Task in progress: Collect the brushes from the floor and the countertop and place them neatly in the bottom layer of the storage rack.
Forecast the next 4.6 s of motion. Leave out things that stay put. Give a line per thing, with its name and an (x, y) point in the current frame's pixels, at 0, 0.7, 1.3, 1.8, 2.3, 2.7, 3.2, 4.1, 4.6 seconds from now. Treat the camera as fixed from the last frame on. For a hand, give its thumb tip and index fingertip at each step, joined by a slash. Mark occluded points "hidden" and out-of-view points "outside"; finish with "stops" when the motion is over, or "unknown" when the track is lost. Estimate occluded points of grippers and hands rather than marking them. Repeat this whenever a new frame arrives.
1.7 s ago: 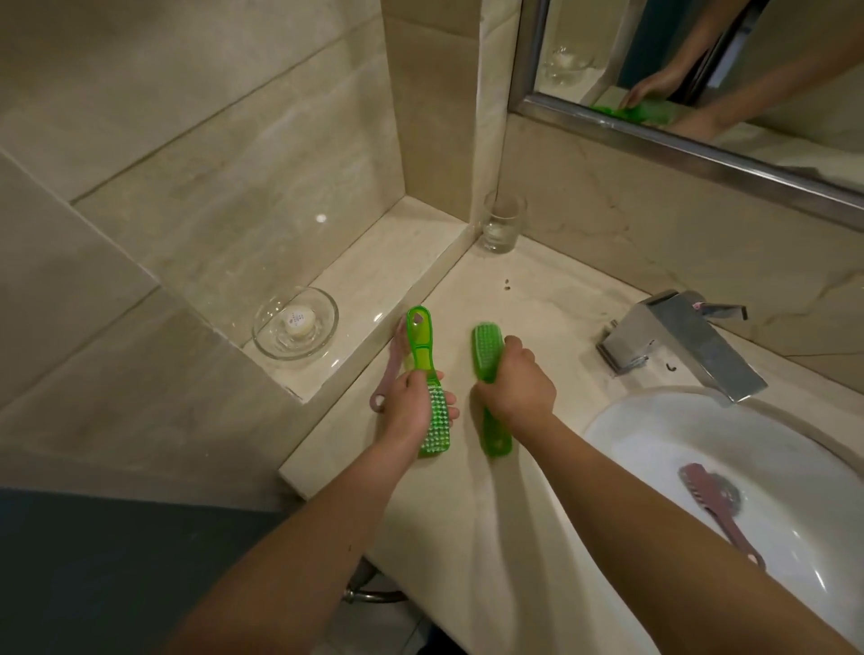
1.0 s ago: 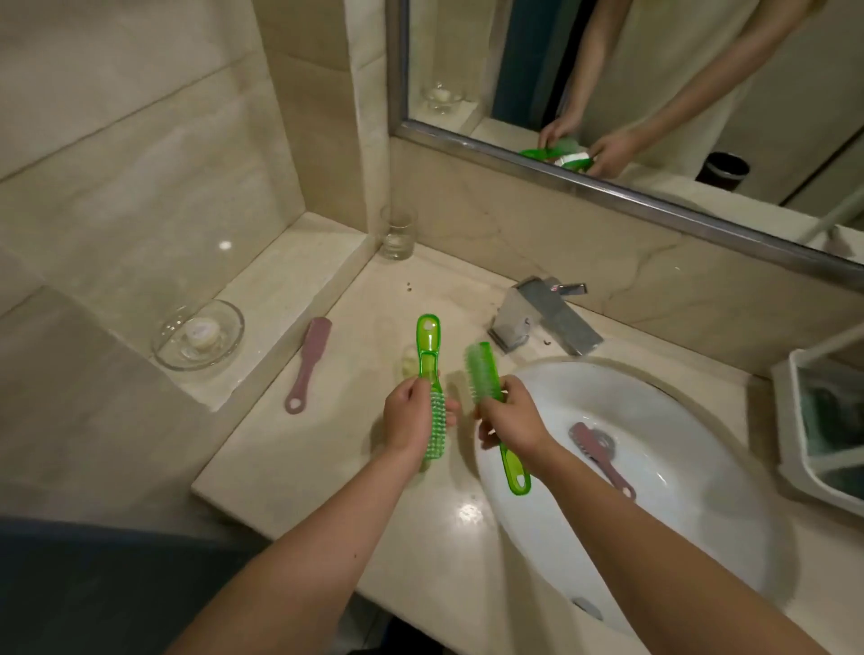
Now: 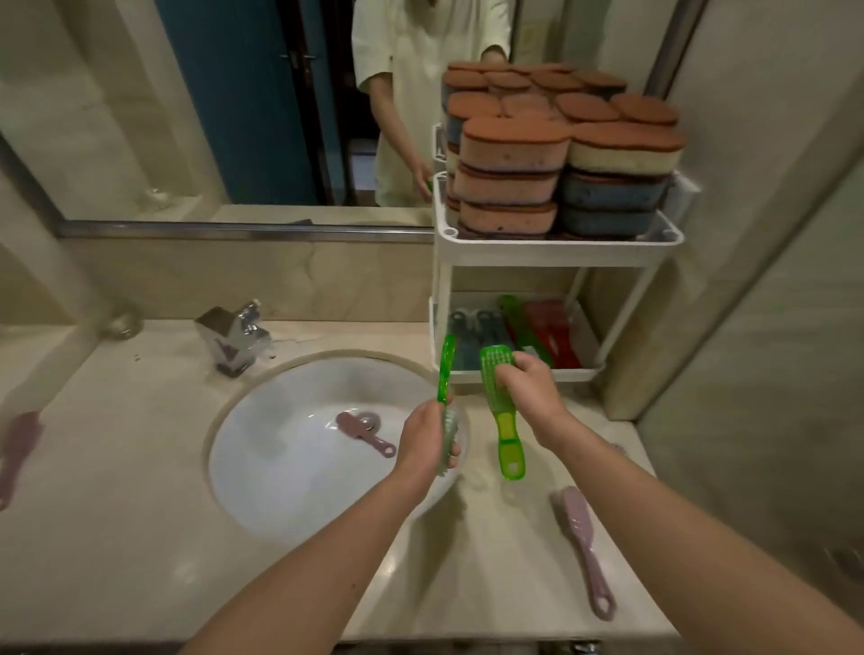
green scrub brush: (445, 402) (527, 347) (547, 323) (550, 337) (553, 338) (550, 327) (547, 330) stops
green scrub brush: (504, 411) (582, 338) (576, 331) stops
left hand: (438, 410)/(455, 408) (526, 343)/(541, 351) (547, 316)/(555, 310) (557, 332)/(550, 315) (562, 332)/(550, 322) (565, 352)/(567, 324) (565, 357)/(560, 331) (550, 358)/(546, 340) (538, 362)/(544, 344)
right hand: (498, 378)/(494, 382) (604, 338)/(585, 331) (588, 338)/(596, 332) (581, 353)/(586, 338) (585, 350)/(588, 336) (577, 344)/(583, 334) (579, 359)/(586, 338) (566, 384)/(555, 354) (562, 370)/(556, 356)

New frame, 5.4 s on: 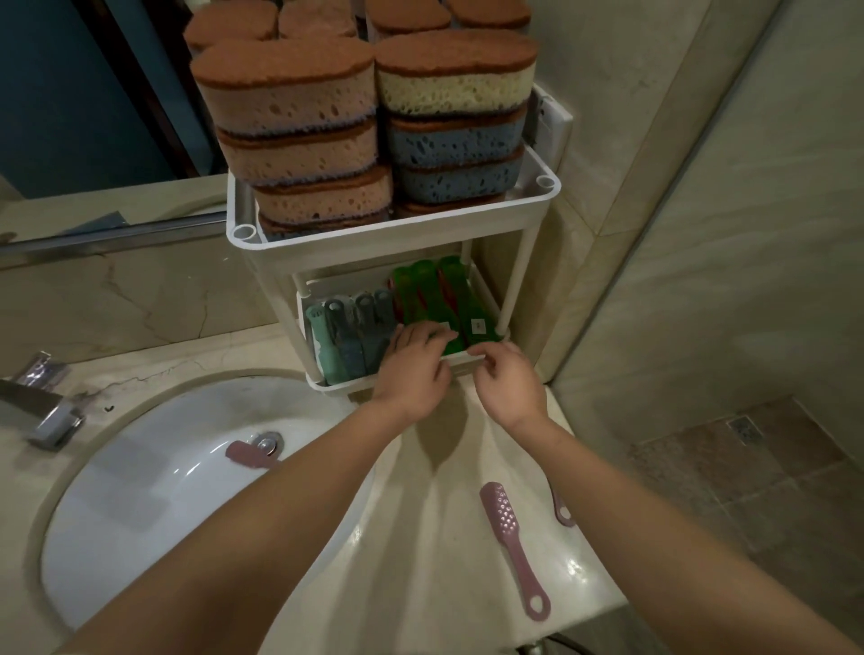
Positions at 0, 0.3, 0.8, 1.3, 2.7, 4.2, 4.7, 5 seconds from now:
pink scrub brush: (514, 548) (514, 548) (501, 555) (497, 501) (423, 428) (326, 336) stops
pink scrub brush: (560, 506) (560, 506) (560, 506) (560, 506) (482, 427) (354, 333) stops
left hand: (446, 358)/(455, 328) (484, 440)/(498, 409) (479, 496)/(486, 491) (507, 491)/(523, 468) (422, 419)/(410, 411) (349, 331)/(335, 327) (334, 391)/(338, 352) (276, 450)/(286, 418)
right hand: (483, 363)/(470, 346) (519, 439)/(500, 423) (494, 499)/(504, 494) (534, 474)/(515, 449) (491, 451)/(493, 465) (363, 347)/(354, 345) (370, 361)/(356, 359) (328, 415)/(313, 426)

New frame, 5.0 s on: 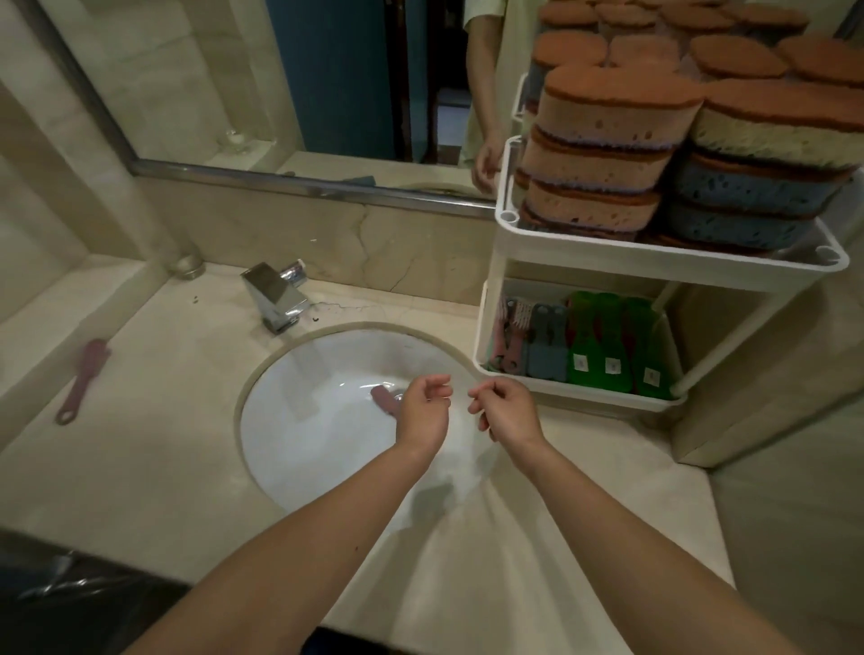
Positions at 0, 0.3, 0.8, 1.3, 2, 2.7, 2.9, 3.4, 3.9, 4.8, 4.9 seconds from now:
pink scrub brush: (390, 404) (390, 404) (393, 407) (392, 423) (332, 413) (131, 412) (81, 397) (72, 382) (127, 357) (391, 402) (423, 405)
pink scrub brush: (82, 381) (82, 381) (82, 381) (82, 381) (82, 381) (82, 381) (82, 381) (96, 373) (184, 365) (460, 418) (493, 418)
left hand: (434, 404)/(450, 382) (384, 417)/(395, 402) (363, 409)/(366, 405) (356, 416)/(359, 411) (330, 398)/(338, 408) (122, 405)/(131, 406) (69, 389)/(79, 390) (58, 370)/(70, 378) (115, 343)/(125, 349) (382, 409)/(392, 414) (415, 412)/(425, 420)
right hand: (484, 395)/(470, 398) (424, 415)/(413, 411) (397, 415)/(401, 406) (393, 425)/(397, 422) (335, 407)/(328, 435) (196, 392)/(179, 398) (142, 385)/(128, 385) (79, 382)/(68, 378) (169, 367)/(157, 371) (454, 426)/(437, 425) (492, 426)/(470, 424)

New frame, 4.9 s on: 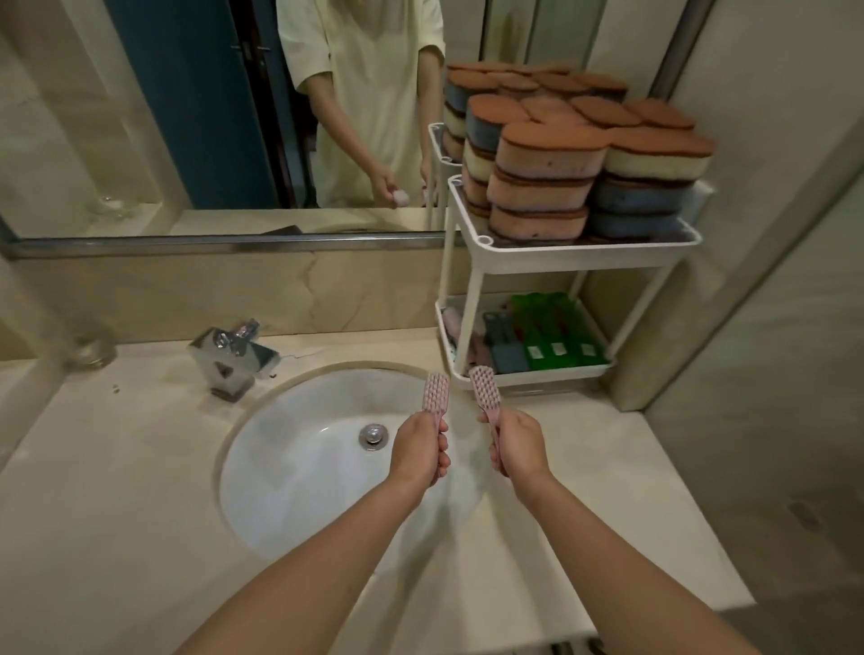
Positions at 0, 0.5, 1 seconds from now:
pink scrub brush: (433, 420) (503, 370) (505, 339)
pink scrub brush: (493, 415) (534, 373) (525, 339)
left hand: (432, 427)/(444, 431) (505, 368)/(510, 365) (504, 327)/(504, 339)
right hand: (500, 420)/(480, 423) (543, 372)/(539, 363) (531, 334)/(532, 337)

